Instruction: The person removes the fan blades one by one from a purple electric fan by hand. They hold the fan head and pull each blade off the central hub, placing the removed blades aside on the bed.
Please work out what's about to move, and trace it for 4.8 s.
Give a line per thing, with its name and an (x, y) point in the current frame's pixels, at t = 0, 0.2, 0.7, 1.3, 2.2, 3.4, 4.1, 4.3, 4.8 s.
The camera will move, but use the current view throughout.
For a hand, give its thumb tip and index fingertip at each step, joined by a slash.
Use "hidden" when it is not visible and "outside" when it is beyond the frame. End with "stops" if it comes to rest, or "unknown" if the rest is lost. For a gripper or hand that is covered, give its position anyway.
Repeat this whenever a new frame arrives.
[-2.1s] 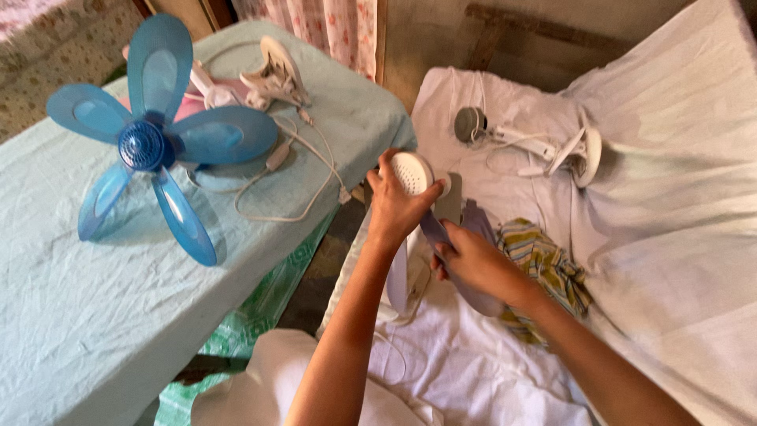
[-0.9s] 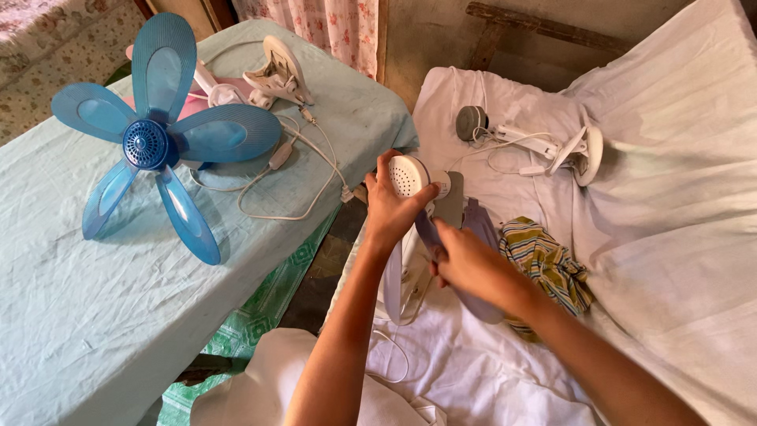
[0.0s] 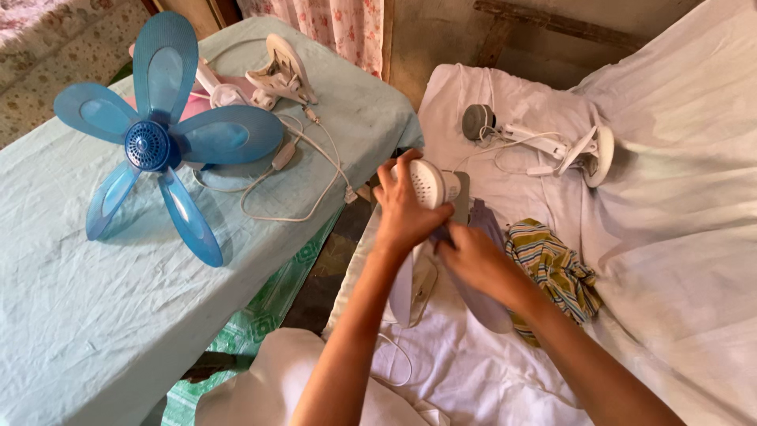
white clip fan with purple blades: (427, 231) (428, 229) (431, 229) (424, 227) (427, 224) (425, 232) (436, 235) (435, 234) (443, 231)
left hand: (447, 207)/(416, 153) (449, 207)/(417, 152) (456, 204)/(431, 151) (446, 189)/(398, 155) (460, 190)/(436, 154) (456, 189)/(431, 154) (442, 181)/(415, 172) (437, 174)/(410, 171) (424, 236)/(455, 167)
right hand: (436, 244)/(438, 245) (435, 229)/(434, 249) (439, 228)/(435, 245) (436, 230)/(432, 243) (417, 241)/(419, 238) (426, 228)/(424, 247) (455, 236)/(466, 221) (435, 254)/(470, 221) (446, 240)/(458, 214)

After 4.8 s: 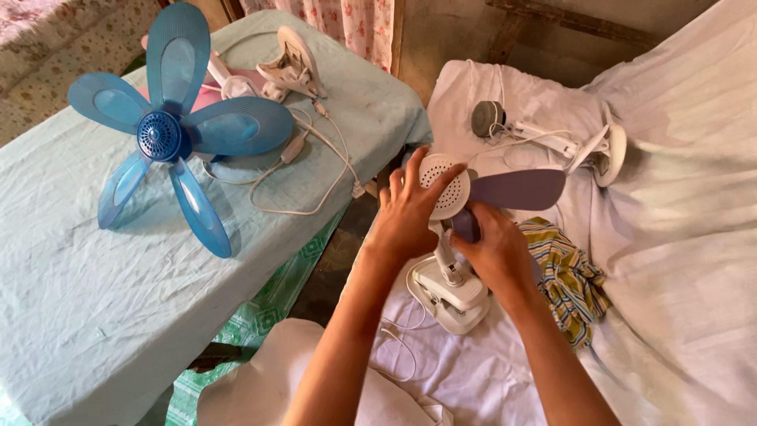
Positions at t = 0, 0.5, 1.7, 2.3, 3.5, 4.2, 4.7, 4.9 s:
left hand: (429, 230)/(461, 160) (422, 224)/(453, 170) (426, 222)/(456, 173) (426, 223)/(459, 176) (434, 222)/(464, 170) (432, 222)/(465, 167) (421, 214)/(453, 168) (426, 213)/(454, 172)
right hand: (451, 234)/(463, 208) (433, 238)/(449, 217) (435, 236)/(451, 215) (431, 237)/(448, 220) (442, 236)/(450, 217) (441, 234)/(453, 221) (431, 232)/(442, 215) (435, 234)/(450, 219)

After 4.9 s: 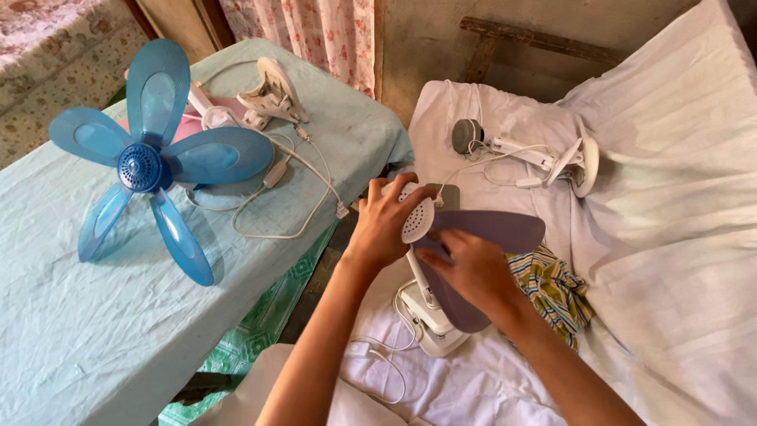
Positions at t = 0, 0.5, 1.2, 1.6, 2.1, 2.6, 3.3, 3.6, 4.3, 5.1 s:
white clip fan with purple blades: (422, 251) (419, 254) (406, 245) (407, 243) (408, 247) stops
left hand: (410, 233)/(434, 192) (423, 260)/(426, 172) (388, 230)/(415, 175) (395, 237)/(415, 178) (404, 239)/(424, 184) (417, 233)/(434, 181) (396, 245)/(383, 201) (392, 247)/(385, 200) (444, 201)/(405, 164) (437, 207)/(409, 174)
right hand: (418, 254)/(433, 238) (433, 256)/(429, 259) (404, 239)/(405, 252) (400, 240)/(399, 252) (407, 244)/(410, 249) (420, 251)/(418, 259) (419, 242)/(427, 256) (412, 244)/(421, 259) (402, 245)/(402, 257) (397, 264)/(396, 255)

